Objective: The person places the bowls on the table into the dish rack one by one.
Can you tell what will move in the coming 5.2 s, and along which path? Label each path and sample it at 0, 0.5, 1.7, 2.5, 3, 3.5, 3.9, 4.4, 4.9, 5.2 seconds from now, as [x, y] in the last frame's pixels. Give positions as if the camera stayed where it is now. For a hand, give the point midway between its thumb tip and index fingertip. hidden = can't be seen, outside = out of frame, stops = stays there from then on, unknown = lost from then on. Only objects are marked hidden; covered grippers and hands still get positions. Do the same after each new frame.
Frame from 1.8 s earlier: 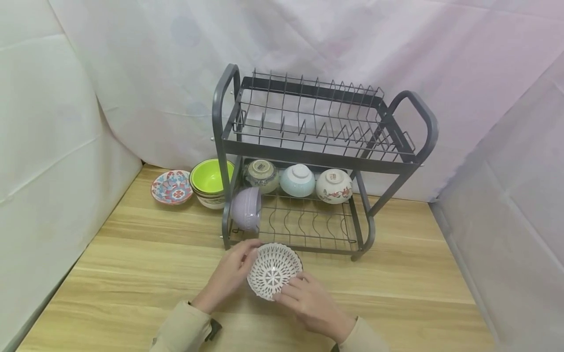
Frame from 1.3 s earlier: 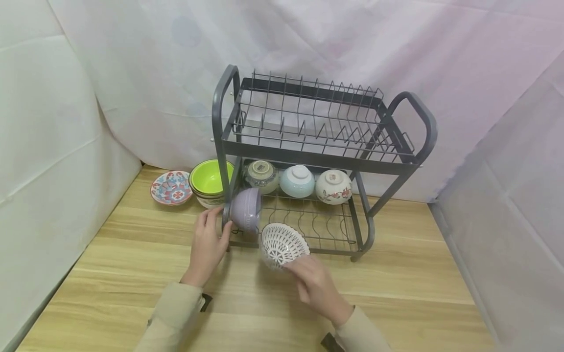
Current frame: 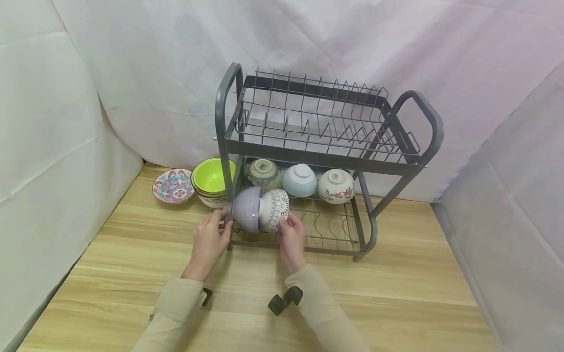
right hand: [279, 215] [268, 220] [287, 225] [422, 189] [409, 180] [400, 183] stops

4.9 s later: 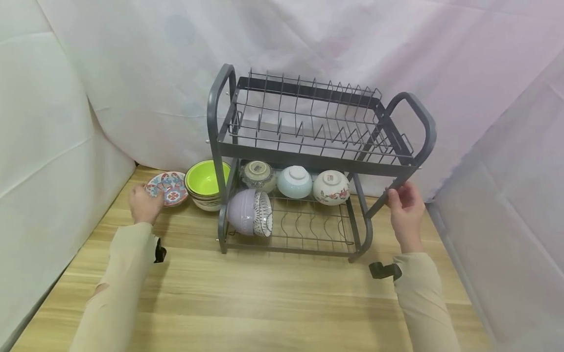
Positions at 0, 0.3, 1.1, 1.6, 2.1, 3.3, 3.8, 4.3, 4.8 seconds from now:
red and blue floral bowl: [168, 190] [167, 190] [162, 199] [161, 219] [168, 244] [237, 274] [260, 277] [272, 283] [271, 280]
left hand: [149, 188] [145, 198] [131, 202] [129, 213] [139, 232] [221, 249] [248, 252] [263, 255] [262, 251]
right hand: [392, 185] [392, 185] [392, 185] [393, 186] [393, 186] [392, 186] [317, 242] [278, 314] [278, 310]

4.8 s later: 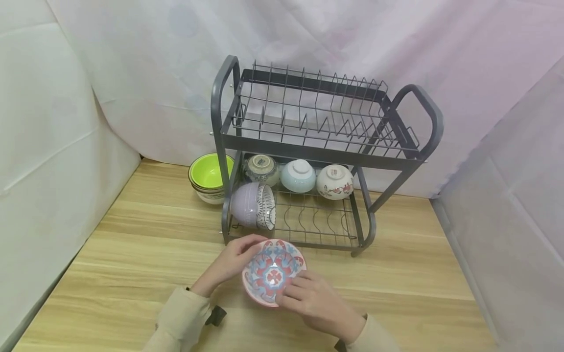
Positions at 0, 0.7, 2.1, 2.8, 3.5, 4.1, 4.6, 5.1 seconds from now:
red and blue floral bowl: [274, 273] [296, 235] [279, 205] stops
left hand: [265, 245] [223, 209] stops
right hand: [281, 303] [298, 260] [285, 212] [272, 217] [287, 219] [402, 197] [403, 177] [399, 179]

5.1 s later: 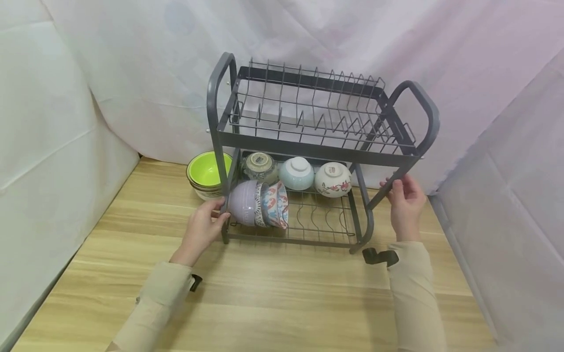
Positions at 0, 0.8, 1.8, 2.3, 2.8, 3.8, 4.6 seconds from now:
lime green bowl: [209, 169] [209, 169] [210, 170] [210, 167] [191, 167] [209, 240] [257, 267]
left hand: [225, 209] [187, 163] [186, 165] [188, 154] [162, 153] [190, 220] [247, 242]
right hand: [396, 176] [396, 176] [395, 176] [395, 176] [394, 176] [395, 175] [353, 212]

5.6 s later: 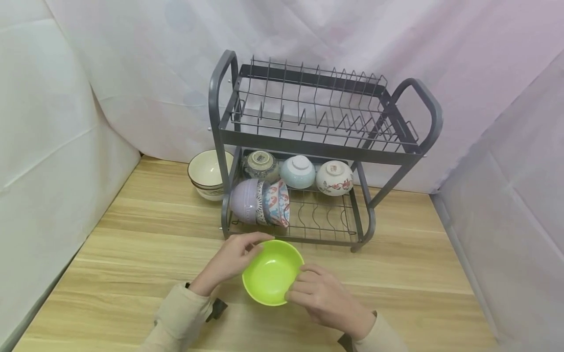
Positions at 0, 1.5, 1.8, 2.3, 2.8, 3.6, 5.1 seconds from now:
lime green bowl: [273, 273] [306, 205] [301, 204] [298, 205] stops
left hand: [268, 244] [226, 208] stops
right hand: [290, 302] [316, 212] [309, 209] [305, 211] [299, 214] [297, 217] [395, 173]

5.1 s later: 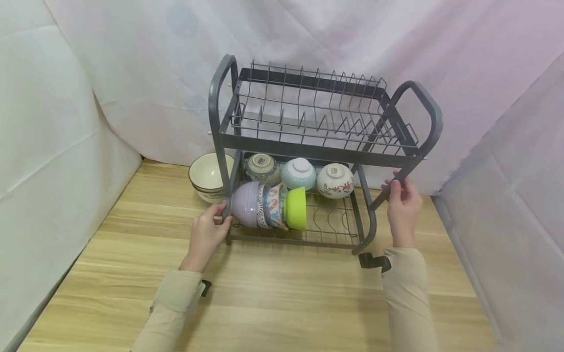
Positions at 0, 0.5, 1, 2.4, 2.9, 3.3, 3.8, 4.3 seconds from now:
cream bowl with dark rim: [211, 172] [211, 172] [211, 172] [210, 171] [210, 170] [206, 164] [185, 177] [184, 213]
left hand: [227, 212] [227, 212] [204, 183] [185, 166] [186, 160] [179, 154] [154, 166] [154, 199]

